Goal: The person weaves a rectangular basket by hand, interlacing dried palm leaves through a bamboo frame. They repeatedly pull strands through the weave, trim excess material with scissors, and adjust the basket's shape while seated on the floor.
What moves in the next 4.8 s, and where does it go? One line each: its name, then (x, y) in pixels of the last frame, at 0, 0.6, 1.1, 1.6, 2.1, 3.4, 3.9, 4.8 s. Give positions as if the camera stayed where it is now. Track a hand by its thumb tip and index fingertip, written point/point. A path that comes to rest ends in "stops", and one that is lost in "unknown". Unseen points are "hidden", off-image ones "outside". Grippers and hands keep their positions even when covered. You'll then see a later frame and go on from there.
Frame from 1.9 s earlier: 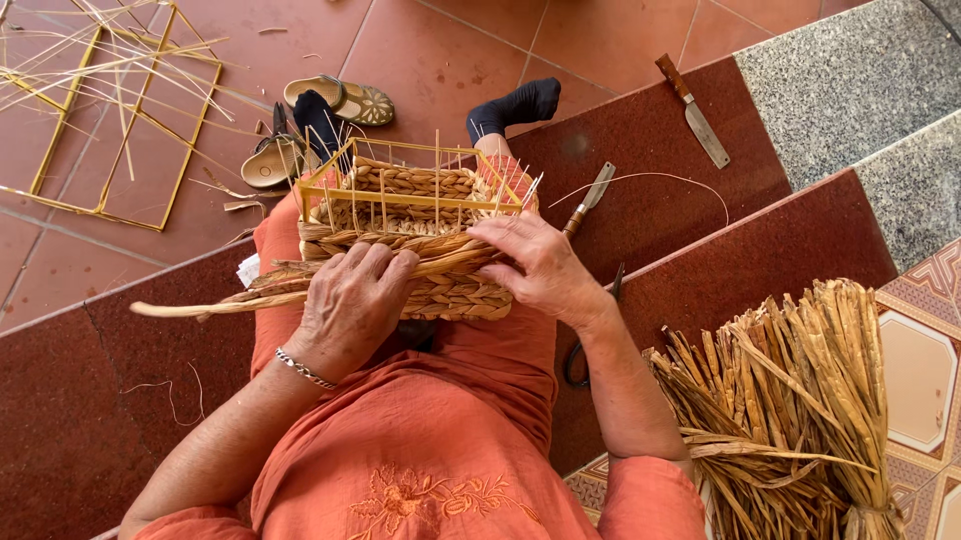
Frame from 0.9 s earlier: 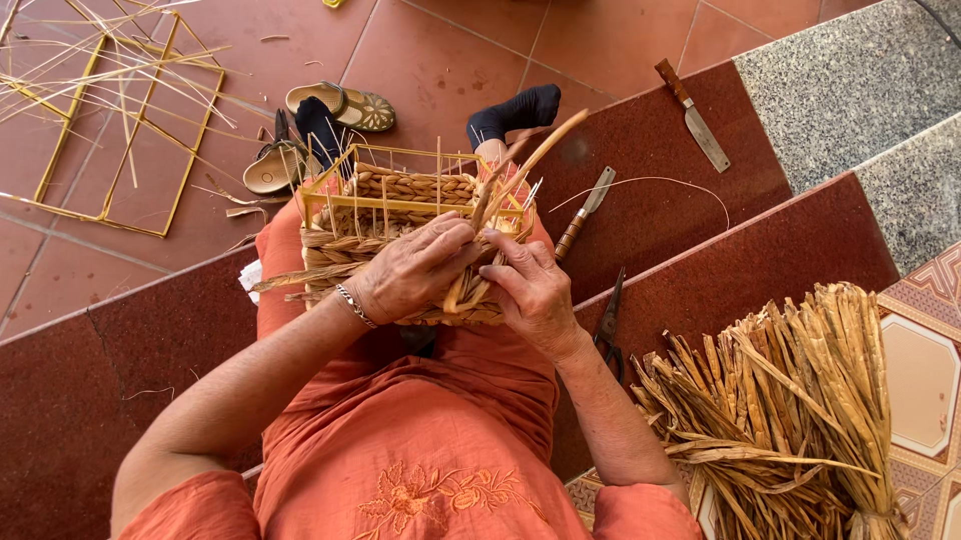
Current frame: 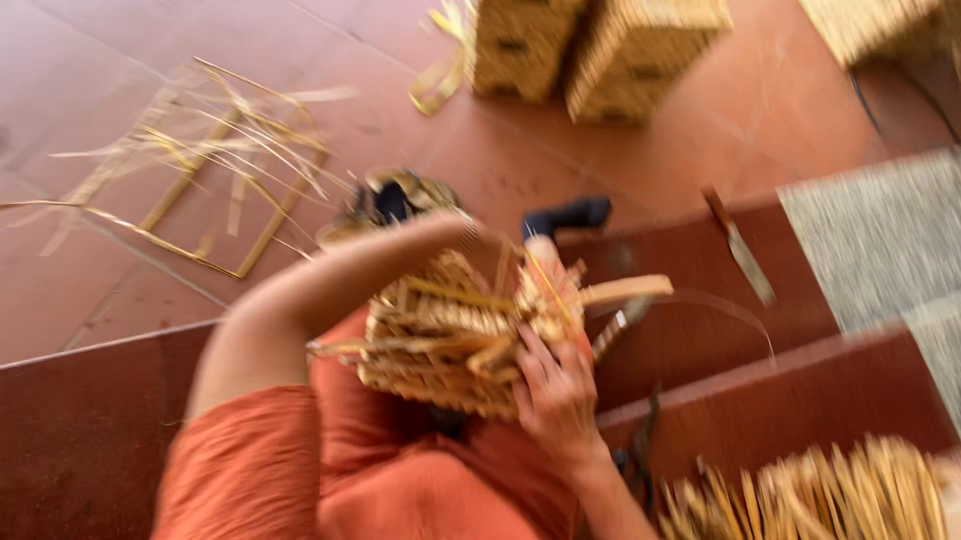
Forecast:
partly woven rectangular basket: (458, 333) (458, 333) (467, 323) (462, 338) (463, 340) (471, 341) (476, 344) (476, 335)
black scissors: (638, 450) (638, 450) (638, 450) (638, 450) (638, 450) (576, 404) (549, 368) (562, 375)
dried leaf weaving strands: (578, 297) (540, 312) (522, 305) (506, 324) (427, 350) stops
left hand: (496, 293)/(507, 295) (518, 310)/(527, 317) (463, 240)/(472, 213) (512, 291)/(518, 282) (471, 323)/(464, 326) (515, 290)/(512, 282) (521, 294)/(519, 286) (472, 234)/(481, 230)
right hand: (522, 377)/(522, 354) (529, 348)/(536, 338) (525, 330)/(532, 311) (543, 335)/(549, 317) (629, 420)/(636, 413) (574, 475)/(600, 412) (556, 435)/(586, 367) (577, 435)/(598, 382)

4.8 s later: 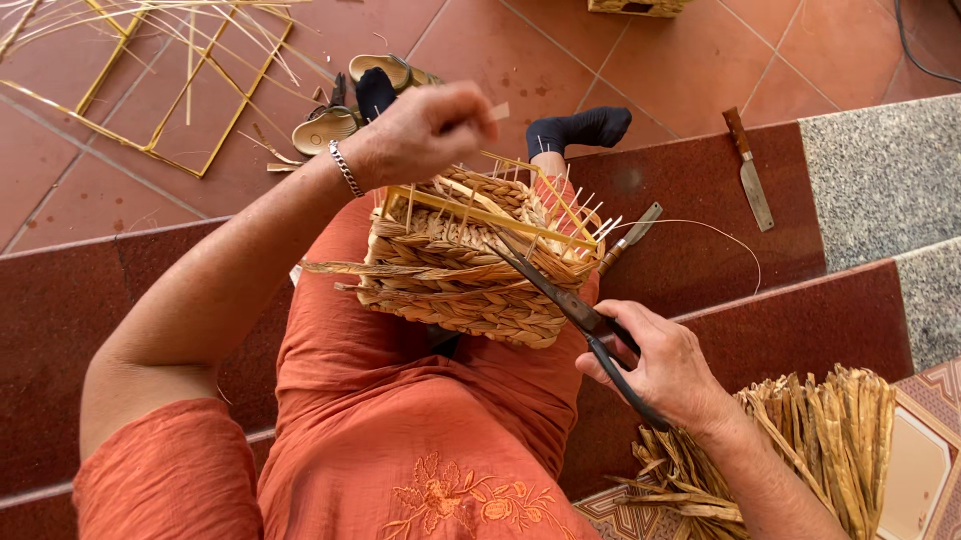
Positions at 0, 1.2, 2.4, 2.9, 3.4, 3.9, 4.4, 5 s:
black scissors: (586, 318) (531, 291) (524, 272) (520, 269) (518, 267) (514, 267) (531, 280) (636, 402)
left hand: (473, 144)/(483, 139) (488, 210)/(478, 197) (475, 179)/(466, 172) (472, 183)/(464, 174) (471, 182)/(463, 173) (472, 183)/(460, 171) (465, 130)/(452, 134) (411, 205)/(418, 173)
right hand: (575, 362)/(597, 309) (516, 319)/(555, 301) (513, 320)/(542, 252) (511, 307)/(540, 244) (510, 304)/(539, 244) (503, 303)/(533, 240) (531, 302)/(548, 256) (613, 399)/(640, 399)

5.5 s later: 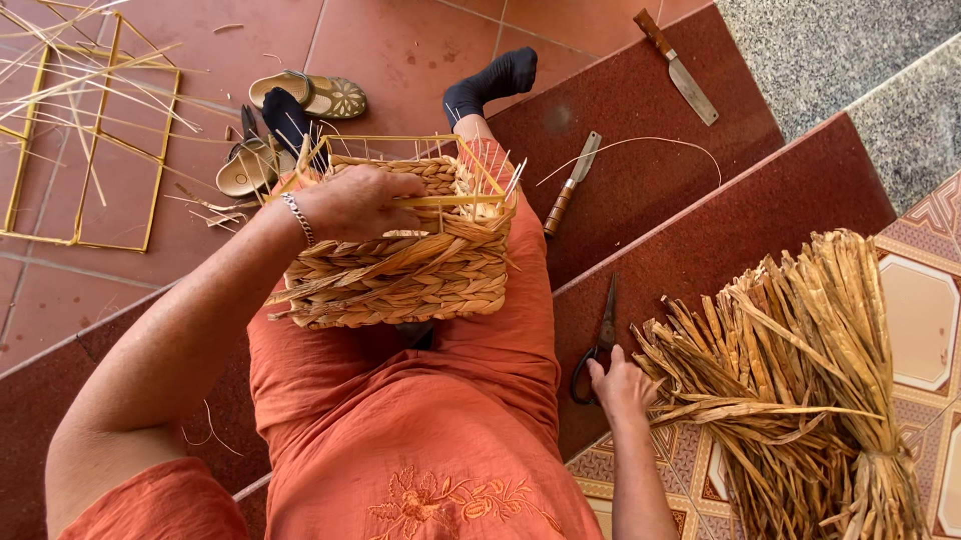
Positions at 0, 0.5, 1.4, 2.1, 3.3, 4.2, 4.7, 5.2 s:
partly woven rectangular basket: (402, 245) (395, 236) (394, 227) (399, 230) (402, 234) (400, 239) stops
dried leaf weaving strands: (383, 270) (383, 270) (426, 256) (560, 233) (507, 242) (495, 239) (499, 241) (463, 174)
left hand: (417, 228)/(415, 205) (372, 221)/(380, 191) (388, 275)/(400, 250) (407, 246)/(420, 228) (410, 217)/(386, 202) (431, 213)/(456, 189) (449, 222)/(459, 188) (443, 214)/(454, 180)
right hand: (592, 366)/(617, 354) (476, 271)/(478, 255) (482, 234)/(483, 209) (583, 214)/(552, 217) (546, 238)/(539, 258) (544, 153)/(535, 161) (467, 160)/(456, 181) (474, 135)/(466, 118)

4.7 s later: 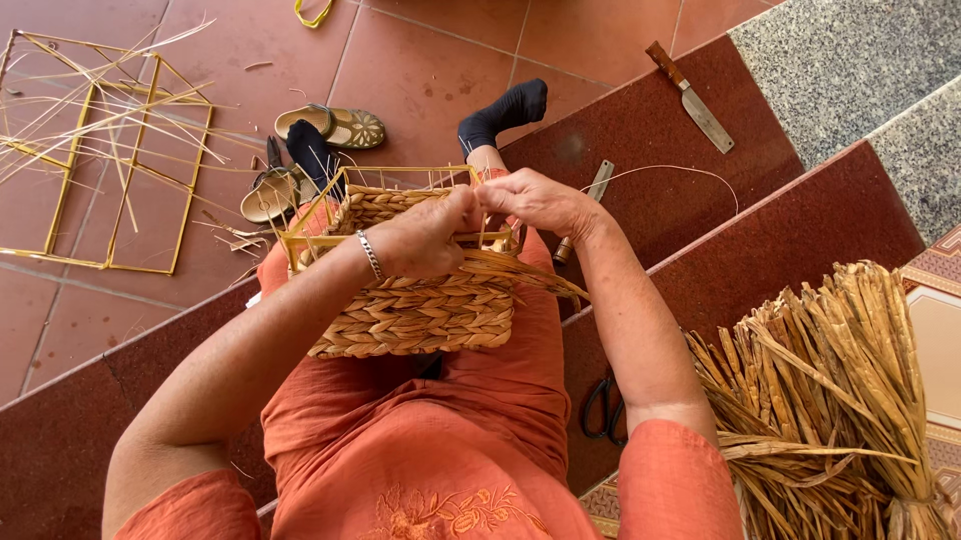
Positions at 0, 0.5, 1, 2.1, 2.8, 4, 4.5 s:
dried leaf weaving strands: (510, 267) (477, 203) (523, 206) (477, 255) (486, 260) (486, 259) hidden
left hand: (459, 253)/(469, 219) (453, 245)/(464, 213) (474, 229)/(475, 229) (468, 223)/(497, 182) (462, 224)/(468, 208) (466, 223)/(472, 212) (465, 235)/(465, 227)
right hand: (478, 193)/(467, 212) (485, 169)/(478, 152) (615, 138)/(615, 125) (489, 245)/(485, 235) (485, 215)/(485, 204) (506, 242)/(512, 240) (418, 237)/(429, 229)

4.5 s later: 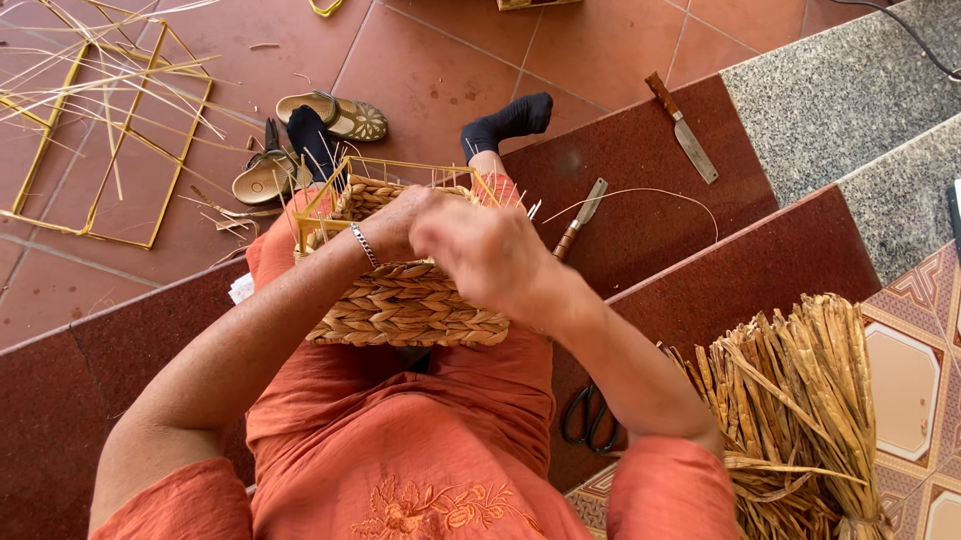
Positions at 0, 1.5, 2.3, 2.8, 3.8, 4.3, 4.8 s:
left hand: (466, 239)/(465, 231) (462, 250)/(477, 234) (471, 257)/(478, 244) (446, 273)/(490, 240) (475, 263)/(468, 253) (488, 248)/(476, 235) (483, 249)/(469, 250)
right hand: (430, 235)/(441, 229) (544, 275)/(541, 252) (517, 292)/(539, 280) (495, 299)/(506, 279) (497, 258)/(521, 263) (510, 264)/(529, 264) (496, 295)/(522, 317)

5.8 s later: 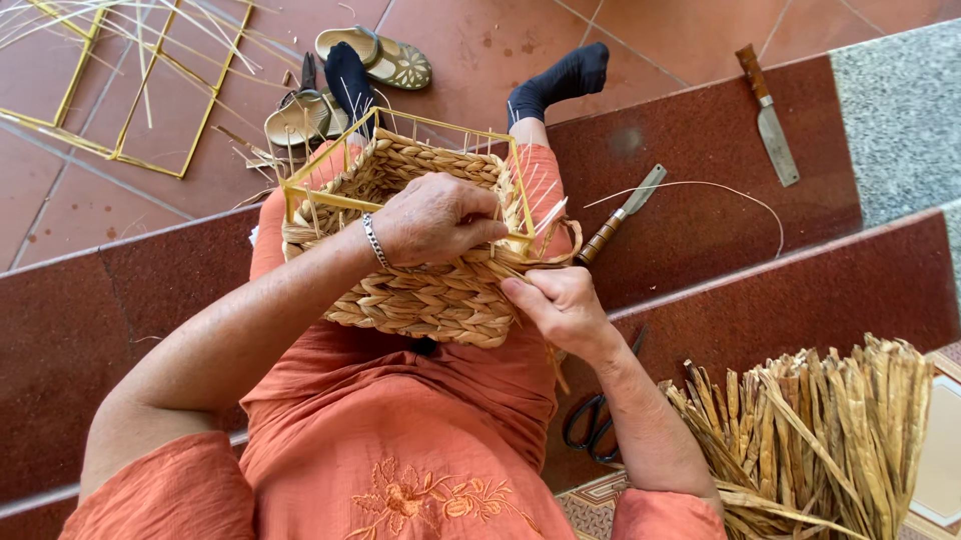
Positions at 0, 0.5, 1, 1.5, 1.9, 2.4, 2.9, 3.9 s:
dried leaf weaving strands: (518, 267) (514, 281) (530, 290) (566, 283) (528, 240) (535, 210) (524, 263) (556, 241)
left hand: (502, 232)/(483, 226) (489, 241)/(467, 239) (476, 260)/(503, 229) (476, 284)/(515, 254) (467, 240)/(494, 224) (503, 236)/(523, 237) (511, 240)/(515, 241) (462, 230)/(455, 227)
right hand: (505, 286)/(526, 306) (526, 293)/(549, 320) (546, 324)/(542, 307) (599, 282)/(602, 265) (520, 275)/(524, 255) (525, 274)/(530, 248) (563, 260)/(550, 248) (586, 212)/(572, 222)

